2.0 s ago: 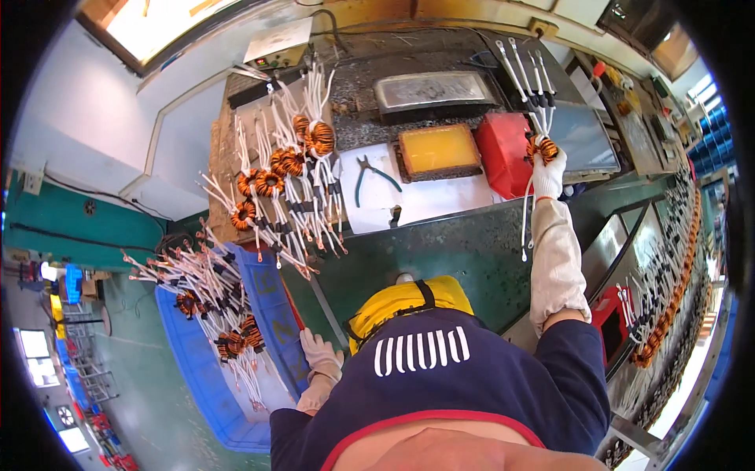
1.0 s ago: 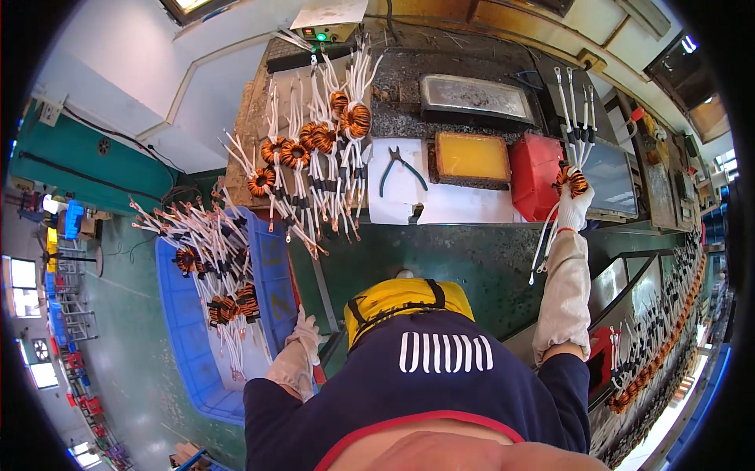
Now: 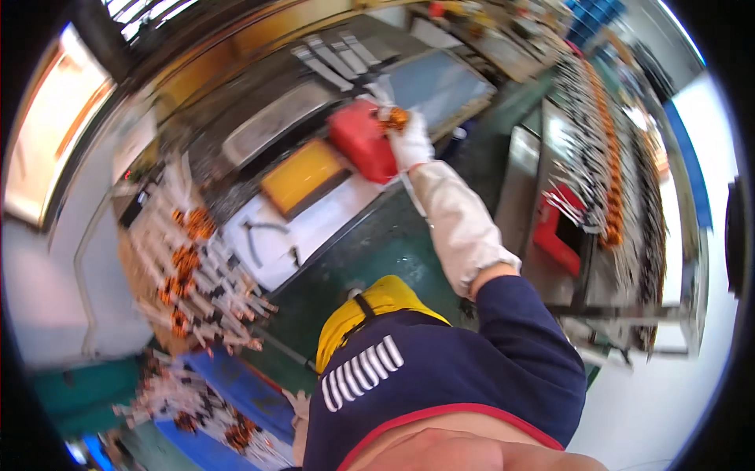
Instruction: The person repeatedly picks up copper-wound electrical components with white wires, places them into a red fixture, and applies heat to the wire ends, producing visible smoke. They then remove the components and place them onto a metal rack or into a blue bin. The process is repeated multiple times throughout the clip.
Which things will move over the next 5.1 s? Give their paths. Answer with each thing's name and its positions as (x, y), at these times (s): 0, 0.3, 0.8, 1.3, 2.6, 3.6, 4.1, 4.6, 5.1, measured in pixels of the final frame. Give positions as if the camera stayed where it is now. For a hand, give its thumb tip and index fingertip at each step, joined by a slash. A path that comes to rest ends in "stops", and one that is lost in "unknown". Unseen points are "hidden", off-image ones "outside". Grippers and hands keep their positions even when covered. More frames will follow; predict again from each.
copper-wound toroidal coil with white leads: (393, 119) (388, 118) (389, 117) (385, 119) (591, 175) (622, 233) (613, 221) stops
left hand: (322, 403)/(309, 387) (310, 364)/(299, 347) (309, 352)/(300, 335) (314, 357)/(304, 343) (322, 313)/(316, 302) (330, 299)/(324, 292) (335, 316)/(329, 313) (342, 325)/(340, 327) (346, 363)/(343, 358)
right hand: (386, 126)/(396, 111) (383, 129)/(394, 116) (381, 131)/(396, 115) (379, 132)/(393, 117) (556, 187)/(560, 174) (605, 255)/(612, 245) (587, 252)/(591, 250) (488, 255)/(487, 250) (434, 238)/(432, 236)

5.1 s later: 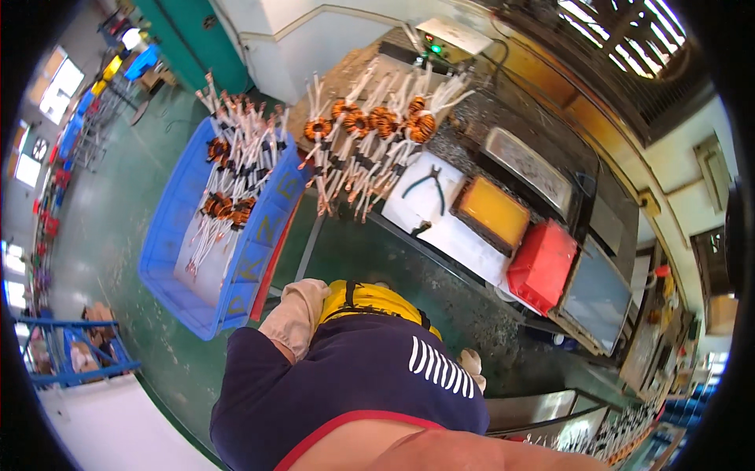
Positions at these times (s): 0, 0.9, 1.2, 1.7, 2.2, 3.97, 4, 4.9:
copper-wound toroidal coil with white leads: (420, 127) (420, 127) (420, 127) (421, 127) (417, 130) (567, 279) (570, 279) (558, 272)
left hand: (326, 299)/(328, 295) (334, 241)/(332, 238) (371, 200)/(368, 200) (423, 142)/(415, 124) (421, 147)/(404, 126) (557, 280)/(570, 268) (559, 282)/(573, 269) (515, 211)/(522, 216)
right hand: (463, 350)/(463, 348) (453, 338)/(453, 337) (459, 336)/(458, 336) (464, 346)/(464, 345) (468, 347)/(467, 347) (526, 338)/(525, 334) (535, 333)/(534, 328) (551, 273)/(565, 265)

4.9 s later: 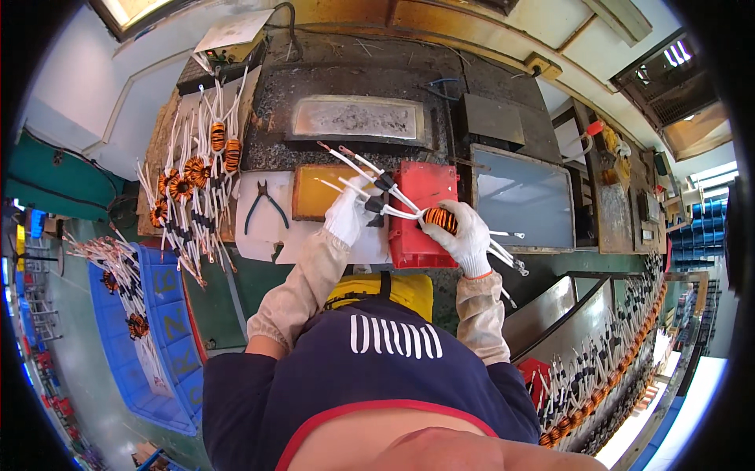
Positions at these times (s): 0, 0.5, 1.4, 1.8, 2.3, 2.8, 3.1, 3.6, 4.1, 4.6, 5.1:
copper-wound toroidal coil with white leads: (439, 220) (442, 221) (437, 218) (438, 218) (431, 210) (434, 224) (434, 225) (434, 214) (425, 208) stops
left hand: (355, 179)/(370, 177) (348, 174)/(370, 181) (359, 205)/(370, 200) (373, 210)/(380, 198) (358, 209)/(373, 208) (335, 214)/(351, 222) (346, 214)/(343, 221) (366, 216)/(372, 212) (360, 214)/(368, 211) stops
right hand: (428, 228)/(444, 207) (430, 229)/(447, 207) (441, 230)/(441, 199) (446, 228)/(437, 202) (443, 219)/(428, 194) (445, 235)/(435, 208) (444, 237)/(436, 209) (444, 223)/(432, 197) (437, 211)/(422, 189) stops

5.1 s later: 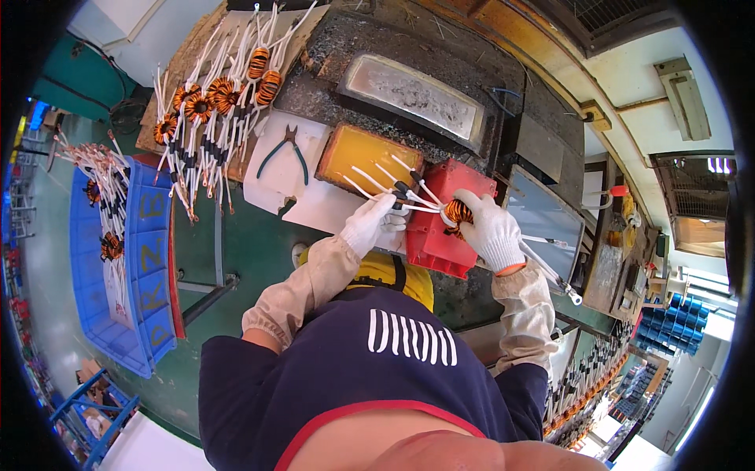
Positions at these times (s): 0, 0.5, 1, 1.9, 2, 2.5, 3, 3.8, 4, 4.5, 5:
copper-wound toroidal coil with white leads: (458, 214) (462, 220) (472, 212) (467, 176) (467, 174) (469, 172) (469, 169) (469, 167) (469, 167) (468, 168) (471, 177)
left hand: (388, 198)/(396, 195) (391, 197)/(399, 194) (414, 169)/(416, 166) (423, 127)/(427, 135) (423, 127)/(427, 134) (426, 124)/(431, 134) stops
right hand: (466, 222)/(462, 197) (469, 230)/(468, 202) (475, 224)/(482, 197) (471, 182)/(479, 168) (470, 177)/(478, 170) (469, 172)/(481, 166) (471, 169)/(481, 162) (468, 169)/(481, 160) (469, 168)/(481, 161) (469, 169)/(480, 162) (473, 180)/(484, 170)

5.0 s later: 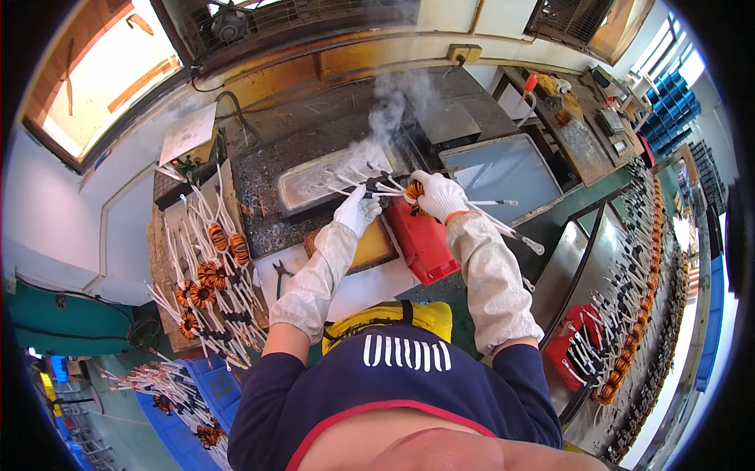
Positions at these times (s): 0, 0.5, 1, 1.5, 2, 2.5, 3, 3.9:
copper-wound toroidal coil with white leads: (415, 193) (442, 219) (450, 225) (461, 232) stops
left hand: (360, 186)/(370, 192) (381, 200)/(390, 203) (330, 263)/(340, 263) (317, 315)/(311, 313) (319, 314)/(315, 312) stops
right hand: (416, 195)/(417, 181) (446, 226)/(445, 205) (451, 232)/(461, 211) (454, 234)/(475, 225) (459, 236)/(478, 227) stops

